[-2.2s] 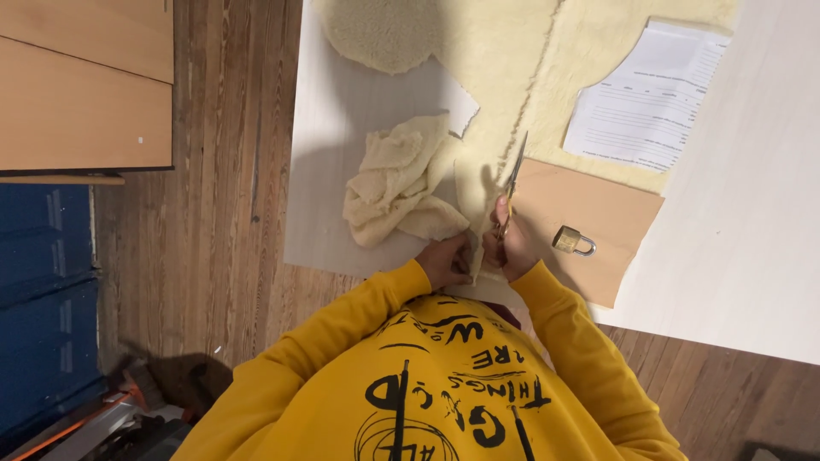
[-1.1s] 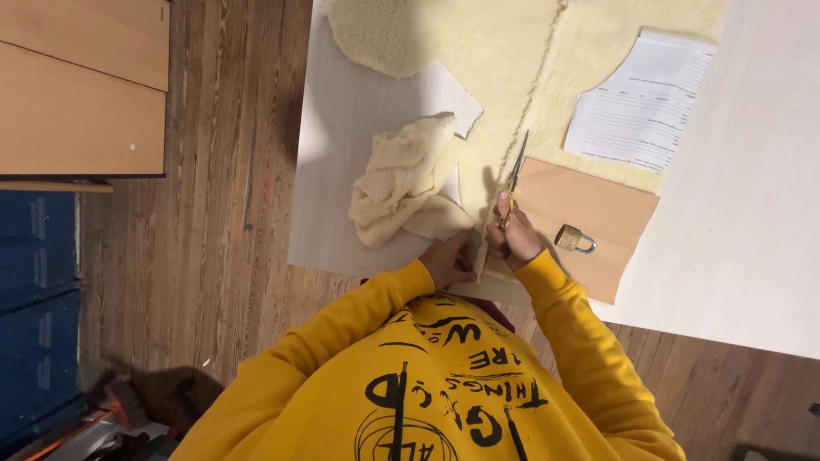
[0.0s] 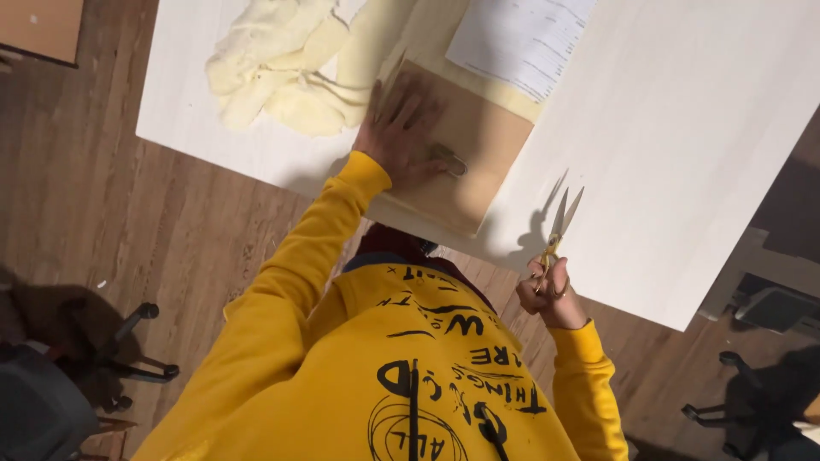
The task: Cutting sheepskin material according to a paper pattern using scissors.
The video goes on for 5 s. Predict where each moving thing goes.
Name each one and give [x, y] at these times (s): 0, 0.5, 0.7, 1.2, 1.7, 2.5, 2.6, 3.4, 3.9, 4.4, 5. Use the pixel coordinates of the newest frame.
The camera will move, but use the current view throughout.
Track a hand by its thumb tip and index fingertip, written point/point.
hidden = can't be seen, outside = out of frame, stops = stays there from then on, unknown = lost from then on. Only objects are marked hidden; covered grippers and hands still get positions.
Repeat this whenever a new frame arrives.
gold-handled scissors: [553, 241] [547, 216] [557, 205] [602, 171] [588, 145] [596, 141] [592, 140] [592, 129] [582, 123] [579, 125] [573, 123]
left hand: [449, 164]/[439, 98] [447, 169]/[434, 104] [472, 191]/[460, 125] [559, 176]/[536, 120] [534, 143]/[529, 127] [525, 132]/[524, 115] [527, 131]/[524, 117] [533, 128]/[532, 123] [533, 127]/[532, 120] [538, 132]/[536, 119] [540, 125]/[536, 123]
right hand: [569, 258]/[531, 269] [554, 229]/[537, 249] [563, 212]/[545, 240] [612, 166]/[614, 197] [605, 147]/[610, 170] [620, 135]/[624, 162] [607, 139]/[618, 163] [604, 132]/[620, 149] [596, 130]/[610, 148] [597, 133]/[607, 147] [593, 136]/[604, 146]

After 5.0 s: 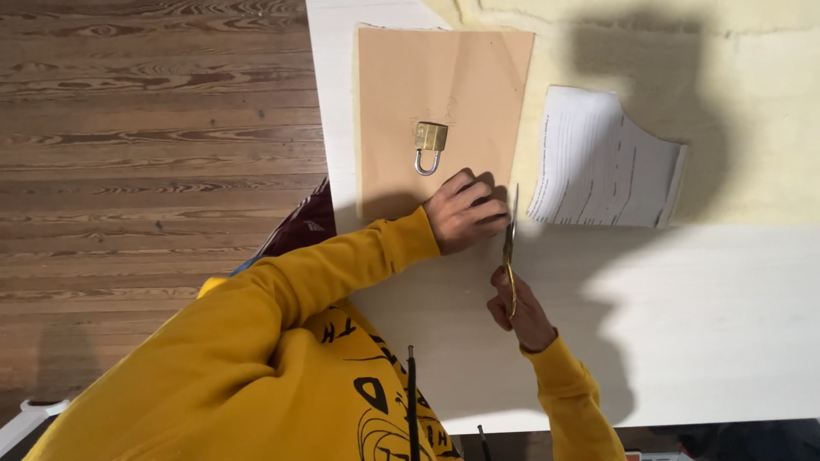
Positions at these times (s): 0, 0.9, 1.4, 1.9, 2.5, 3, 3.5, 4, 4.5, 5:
gold-handled scissors: [509, 251] [517, 236] [517, 228] [518, 224] [519, 222] [519, 209] [521, 186] [523, 175] [525, 165] [527, 155]
left hand: [498, 221]/[499, 217] [493, 222]/[503, 219] [496, 221]/[505, 217] [495, 219]/[500, 216] [487, 272]/[516, 224] [484, 267]/[511, 217] [484, 266]/[508, 221] [485, 267]/[510, 219] [484, 267]/[510, 224] [478, 254]/[505, 223]
right hand: [503, 275]/[497, 289] [513, 257]/[507, 278] [516, 250]/[508, 270] [509, 248]/[499, 256] [523, 244]/[512, 265] [512, 233]/[503, 247] [522, 209]/[511, 232] [517, 197]/[511, 223] [518, 187]/[514, 212] [515, 178]/[521, 204]

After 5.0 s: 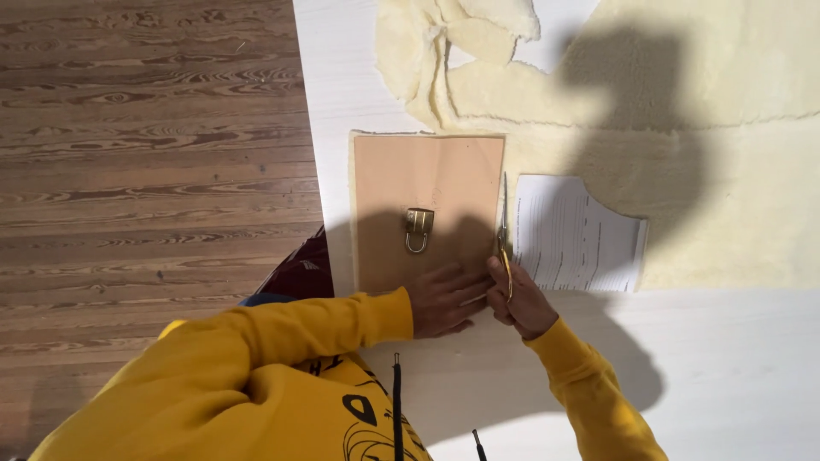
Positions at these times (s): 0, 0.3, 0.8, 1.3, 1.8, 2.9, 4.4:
gold-handled scissors: [504, 238] [503, 241] [504, 234] [505, 225] [507, 211] [511, 173] [556, 382]
tan rectangular pattern on sheepskin piece: [427, 214] [427, 214] [427, 214] [427, 214] [427, 214] [427, 214] [401, 267]
left hand: [465, 323]/[489, 295] [472, 254]/[497, 183] [468, 260]/[487, 172] [469, 253]/[486, 170] [469, 257]/[485, 168] [467, 259]/[483, 169] [447, 304]/[446, 217]
right hand: [493, 258]/[501, 281] [496, 260]/[497, 284] [495, 254]/[502, 278] [493, 248]/[487, 253] [498, 232]/[501, 255] [506, 195]/[503, 222] [523, 387]/[541, 387]

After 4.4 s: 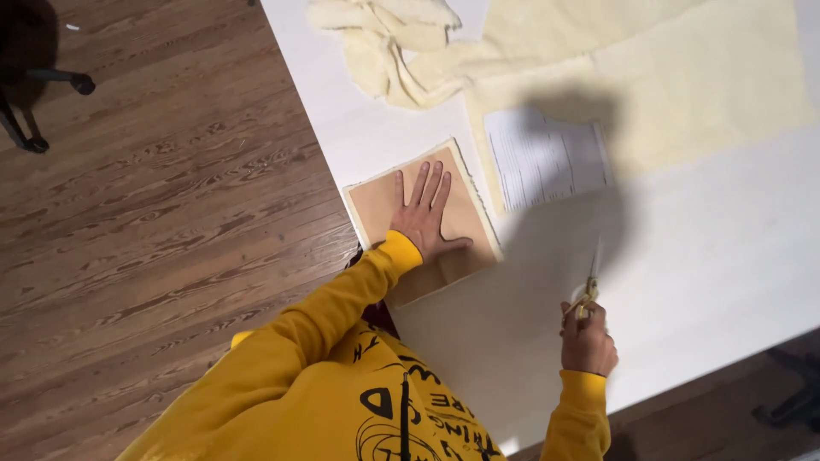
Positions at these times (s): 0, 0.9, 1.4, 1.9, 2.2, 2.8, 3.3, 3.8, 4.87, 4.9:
gold-handled scissors: [591, 288] [608, 314] [608, 314] [608, 314] [608, 314] [608, 314] [608, 314] [608, 314] [606, 306] [604, 306]
brass padlock: hidden [436, 252] [367, 117] stops
tan rectangular pattern on sheepskin piece: [422, 224] [434, 249] [430, 247] [441, 252] [442, 257] [440, 261] [435, 235] [435, 235] [440, 246] [439, 246]
bundle of cream sheepskin scraps: [382, 23] [382, 23] [382, 23] outside outside outside outside outside hidden hidden
large cream sheepskin sheet: [621, 64] [621, 64] [621, 64] [621, 64] [621, 64] [621, 64] [560, 66] [564, 54] [668, 57] [668, 57]
left hand: [469, 245]/[444, 172] [427, 265]/[447, 245] [368, 133]/[375, 105] [358, 56]/[403, 6] outside [376, 15]/outside [459, 106]/[484, 95] [445, 104]/[467, 99] [449, 257]/[461, 233] [451, 268]/[461, 245]
right hand: [565, 306]/[582, 304] [491, 274]/[514, 269] [494, 277]/[507, 272] [492, 276]/[514, 281] [489, 280]/[517, 290] [481, 290]/[506, 307] [507, 215]/[535, 223] [483, 186]/[511, 173] [598, 356]/[611, 348] [600, 353]/[610, 347]

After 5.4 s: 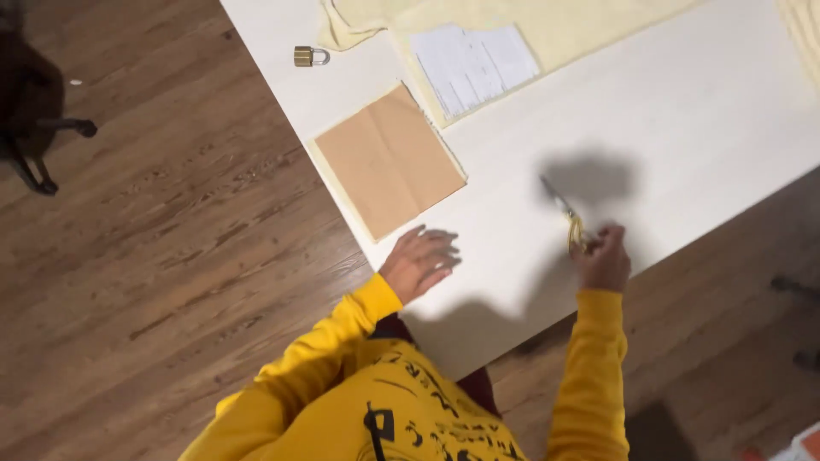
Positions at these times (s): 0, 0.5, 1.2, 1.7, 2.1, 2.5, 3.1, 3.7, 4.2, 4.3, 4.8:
gold-handled scissors: [573, 220] [607, 219] [613, 97] [553, 30] [546, 31] [539, 35] [566, 118] [554, 98] [555, 98] [550, 94] [549, 92]
left hand: [447, 264]/[456, 252] [534, 307]/[528, 289] [502, 110]/[494, 98] [483, 99]/[473, 81] [477, 107]/[473, 89] [477, 114]/[473, 93] [519, 54]/[473, 29] stops
right hand: [577, 234]/[597, 225] [609, 234]/[594, 232] [572, 126]/[592, 122] [529, 65]/[552, 41] [525, 69]/[543, 47] [525, 64]/[543, 44] [577, 112]/[573, 145] [561, 97]/[567, 122] [560, 100]/[567, 124] [557, 95]/[562, 119] [553, 95]/[560, 117]

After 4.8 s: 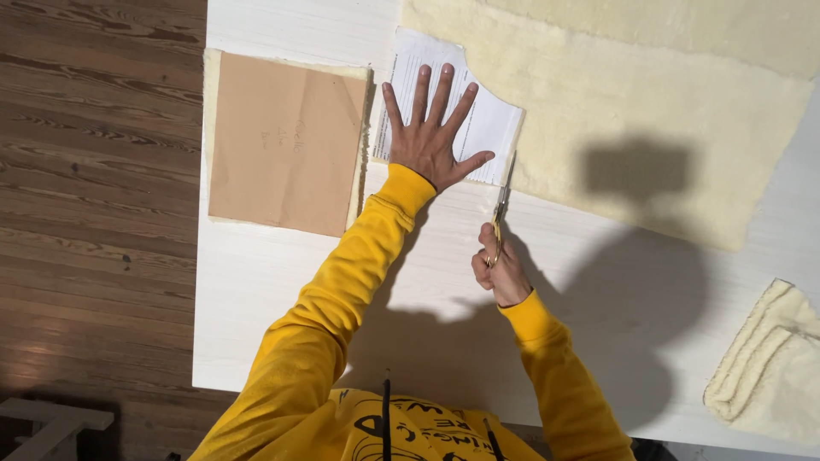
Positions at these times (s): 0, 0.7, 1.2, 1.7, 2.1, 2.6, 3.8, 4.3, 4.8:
gold-handled scissors: [500, 213] [501, 203] [508, 187] [509, 183] [514, 167] [517, 162] [521, 148] [526, 143] [567, 141]
left hand: [494, 157]/[473, 84] [492, 159]/[471, 84] [493, 159]/[471, 85] [493, 158]/[470, 83] [492, 159]/[470, 82] [492, 159]/[470, 81] [492, 158]/[470, 81] [494, 157]/[463, 77] [499, 151]/[461, 71]
right hand: [491, 226]/[483, 247] [494, 216]/[487, 240] [506, 198]/[493, 226] [506, 186]/[493, 213] [513, 173]/[499, 206] [515, 164]/[503, 199] [515, 151]/[505, 182] [524, 150]/[511, 180] [593, 168]/[586, 168]

